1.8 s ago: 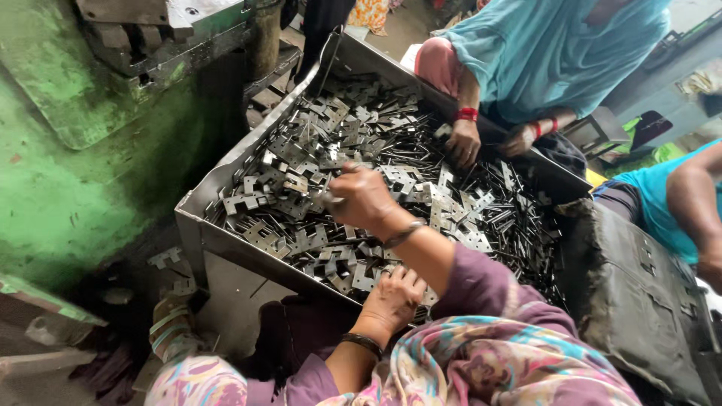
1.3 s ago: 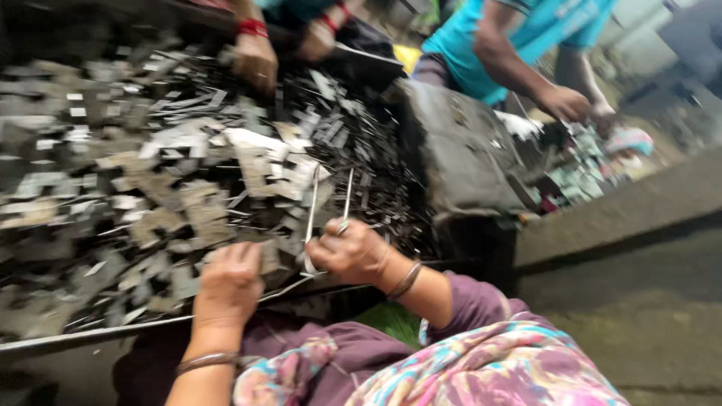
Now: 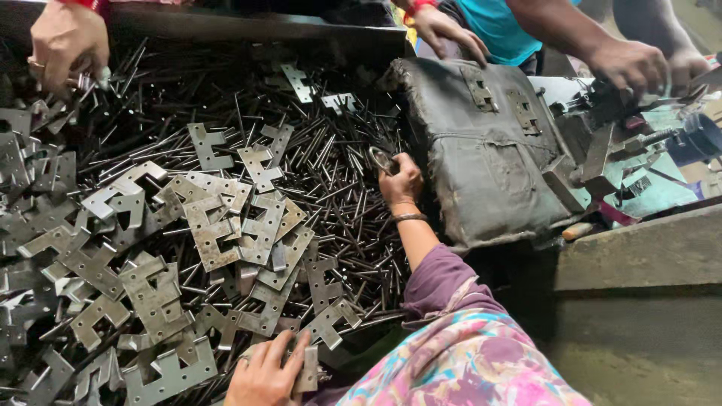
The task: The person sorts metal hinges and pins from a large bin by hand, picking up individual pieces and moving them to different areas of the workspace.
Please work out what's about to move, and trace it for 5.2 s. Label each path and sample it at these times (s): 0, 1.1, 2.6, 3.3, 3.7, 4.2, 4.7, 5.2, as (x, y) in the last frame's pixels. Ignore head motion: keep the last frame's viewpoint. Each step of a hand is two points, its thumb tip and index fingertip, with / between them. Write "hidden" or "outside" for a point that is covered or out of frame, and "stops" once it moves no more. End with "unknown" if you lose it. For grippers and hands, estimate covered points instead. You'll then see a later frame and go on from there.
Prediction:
U-shaped metal rod tool: (384, 161) (391, 202) (149, 292) (388, 184) (363, 177) (279, 109) (421, 151) (320, 163)
notched steel hinge leaf: (306, 369) (172, 358) (163, 360) (177, 356) (176, 361) (179, 361) (189, 370) (182, 370)
left hand: (297, 375)/(304, 330) (181, 362)/(178, 344) (174, 359)/(172, 339) (180, 351)/(178, 339) (184, 359)/(182, 339) (178, 355)/(171, 347) (190, 372)/(182, 346) (189, 382)/(179, 347)
right hand: (383, 161)/(391, 161) (390, 195)/(397, 192) (167, 260)/(147, 237) (391, 189)/(398, 197) (369, 154)/(355, 156) (262, 109)/(261, 95) (402, 158)/(410, 163) (304, 160)/(317, 153)

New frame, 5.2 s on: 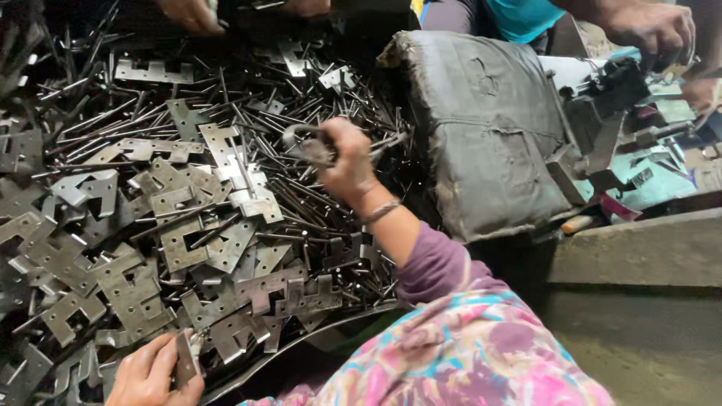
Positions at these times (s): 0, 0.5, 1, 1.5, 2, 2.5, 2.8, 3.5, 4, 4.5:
U-shaped metal rod tool: (327, 149) (102, 230) (349, 117) (376, 141) (284, 175) (104, 303) (321, 171) (387, 201) (104, 260) (354, 184)
notched steel hinge leaf: (185, 359) (163, 356) (181, 361) (179, 356) (182, 346) (170, 342) (170, 355) (173, 332) (159, 327) (161, 337)
left hand: (191, 370)/(181, 335) (174, 360)/(170, 337) (177, 360)/(177, 341) (189, 369)/(172, 336) (181, 348)/(174, 330) (176, 346)/(164, 329) (173, 351)/(163, 343) (176, 337)/(166, 329) (177, 336)/(155, 331) (172, 340)/(151, 334)
right hand: (311, 145)/(324, 138) (125, 235)/(112, 187) (359, 111)/(351, 102) (370, 136)/(375, 134) (288, 164)/(287, 156) (117, 289)/(103, 257) (326, 165)/(329, 151) (383, 196)/(387, 192) (112, 249)/(126, 225) (360, 186)/(368, 178)

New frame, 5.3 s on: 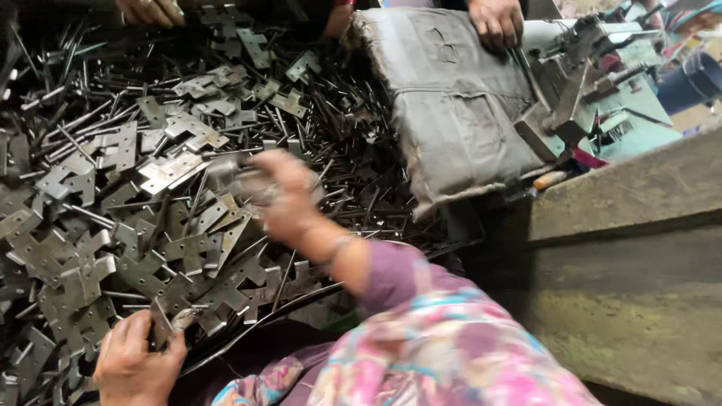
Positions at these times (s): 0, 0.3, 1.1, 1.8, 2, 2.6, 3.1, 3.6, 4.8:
U-shaped metal rod tool: (243, 180) (110, 257) (399, 151) (378, 152) (389, 132) (272, 140) (83, 200) outside outside
notched steel hinge leaf: (160, 324) (159, 334) (151, 329) (144, 332) (149, 331) (147, 334) (132, 351) outside hidden
left hand: (174, 329)/(150, 315) (170, 335)/(152, 321) (170, 327)/(153, 320) (161, 330)/(151, 321) (167, 336)/(155, 322) (169, 335)/(152, 318) (172, 340)/(156, 322) (143, 340)/(125, 333) (172, 310)/(172, 306)
right hand: (252, 181)/(248, 167) (149, 255)/(145, 209) (391, 164)/(407, 160) (376, 155)/(394, 145) (386, 145)/(403, 144) (269, 138)/(273, 129) (143, 187)/(80, 158) (36, 283)/outside (252, 249)/(233, 222)

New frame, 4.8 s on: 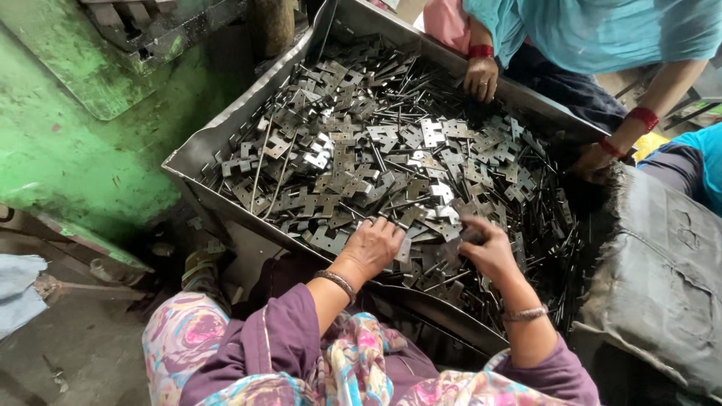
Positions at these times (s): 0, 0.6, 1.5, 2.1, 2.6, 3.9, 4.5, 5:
notched steel hinge leaf: hidden (386, 245) (674, 288) (662, 286) (650, 284) hidden hidden hidden
notched steel hinge leaf: (458, 245) (396, 248) (679, 296) (667, 292) (655, 287) hidden hidden hidden
notched steel hinge leaf: hidden hidden hidden (340, 182) (397, 202) (430, 224) (380, 243) (610, 230)
notched steel hinge leaf: hidden hidden hidden hidden (304, 209) (290, 180) (376, 242) (622, 231)
left hand: (391, 242)/(391, 239) (383, 236)/(396, 230) (319, 228)/(328, 212) (319, 220)/(321, 219) (331, 248)/(334, 237) (282, 210)/(275, 182) (395, 240)/(406, 237) (326, 232)/(335, 215)
right hand: (460, 247)/(461, 222) (416, 265)/(407, 234) (615, 256)/(624, 240) (376, 188)/(354, 183) (409, 219)/(409, 198) (439, 248)/(437, 227) (392, 274)/(388, 244) (607, 256)/(614, 235)

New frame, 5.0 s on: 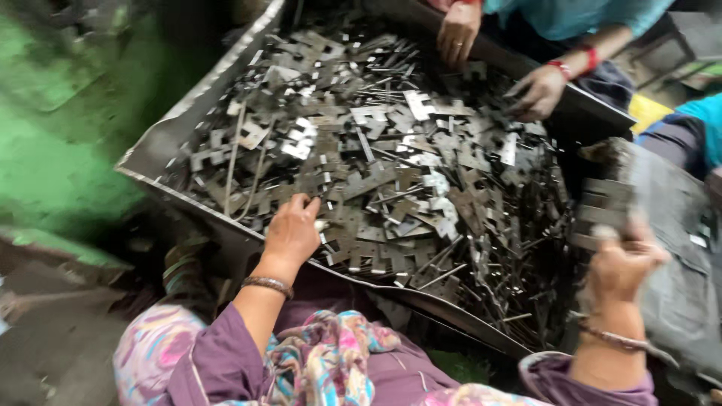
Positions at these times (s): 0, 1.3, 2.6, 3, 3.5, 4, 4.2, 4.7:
notched steel hinge leaf: (604, 214) (642, 276) (642, 276) hidden hidden hidden hidden hidden
notched steel hinge leaf: (615, 214) (648, 279) (648, 279) hidden hidden hidden hidden hidden
notched steel hinge leaf: hidden (223, 185) (314, 261) (469, 231) (647, 255) (627, 273) (627, 273) hidden
notched steel hinge leaf: hidden (302, 143) (324, 271) (474, 239) (654, 257) (634, 274) (634, 274) hidden
notched steel hinge leaf: hidden hidden hidden hidden hidden (266, 172) (228, 153) (268, 181)
notched steel hinge leaf: hidden hidden hidden hidden hidden (330, 160) (334, 161) (446, 180)
left hand: (308, 223)/(317, 204) (269, 204)/(258, 180) (349, 219)/(360, 226) (352, 234)/(353, 210) (347, 214)/(355, 198) (295, 181)/(300, 178) (247, 168)/(229, 155) (352, 197)/(357, 195)
right hand: (597, 236)/(605, 215) (345, 145)/(339, 133) (390, 277)/(360, 255) (492, 232)/(485, 213) (638, 257)/(657, 234) (348, 175)/(347, 160) (355, 167)/(347, 148) (459, 176)/(449, 162)

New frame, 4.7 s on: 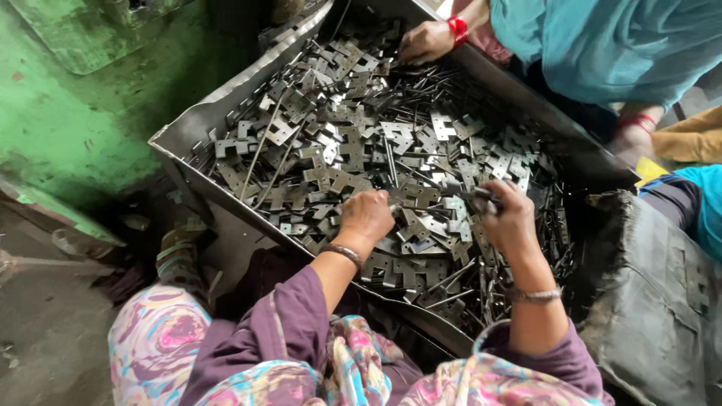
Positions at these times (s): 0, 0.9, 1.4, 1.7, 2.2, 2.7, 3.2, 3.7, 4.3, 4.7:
notched steel hinge leaf: (320, 172) (369, 225) (560, 239) (669, 297) (655, 307) (655, 307) (655, 307) hidden hidden hidden
notched steel hinge leaf: (483, 200) (414, 219) (567, 243) (675, 300) (664, 310) (664, 310) (664, 310) hidden hidden hidden
notched steel hinge leaf: hidden hidden hidden hidden (375, 205) (321, 180) (384, 231) (391, 232) (682, 312) (675, 313)
notched steel hinge leaf: hidden hidden hidden hidden (420, 183) (406, 206) (395, 237) (400, 236) (689, 316) (681, 318)
notched steel hinge leaf: hidden hidden hidden hidden hidden hidden hidden hidden (330, 137) (363, 170)
left hand: (379, 203)/(383, 202) (374, 207)/(387, 199) (376, 234)/(365, 192) (351, 228)/(343, 199) (367, 224)/(368, 209) (335, 199)/(336, 161) (374, 211)/(390, 214) (406, 226)/(411, 221) (329, 157)/(323, 147) (346, 177)/(346, 168)
right hand: (487, 200)/(481, 185) (428, 241)/(435, 194) (564, 255)/(561, 236) (655, 304)/(665, 296) (403, 201)/(416, 190) (414, 214)/(416, 202) (399, 250)/(392, 227) (408, 253)/(404, 226) (672, 327)/(697, 313) (441, 231)/(431, 209)

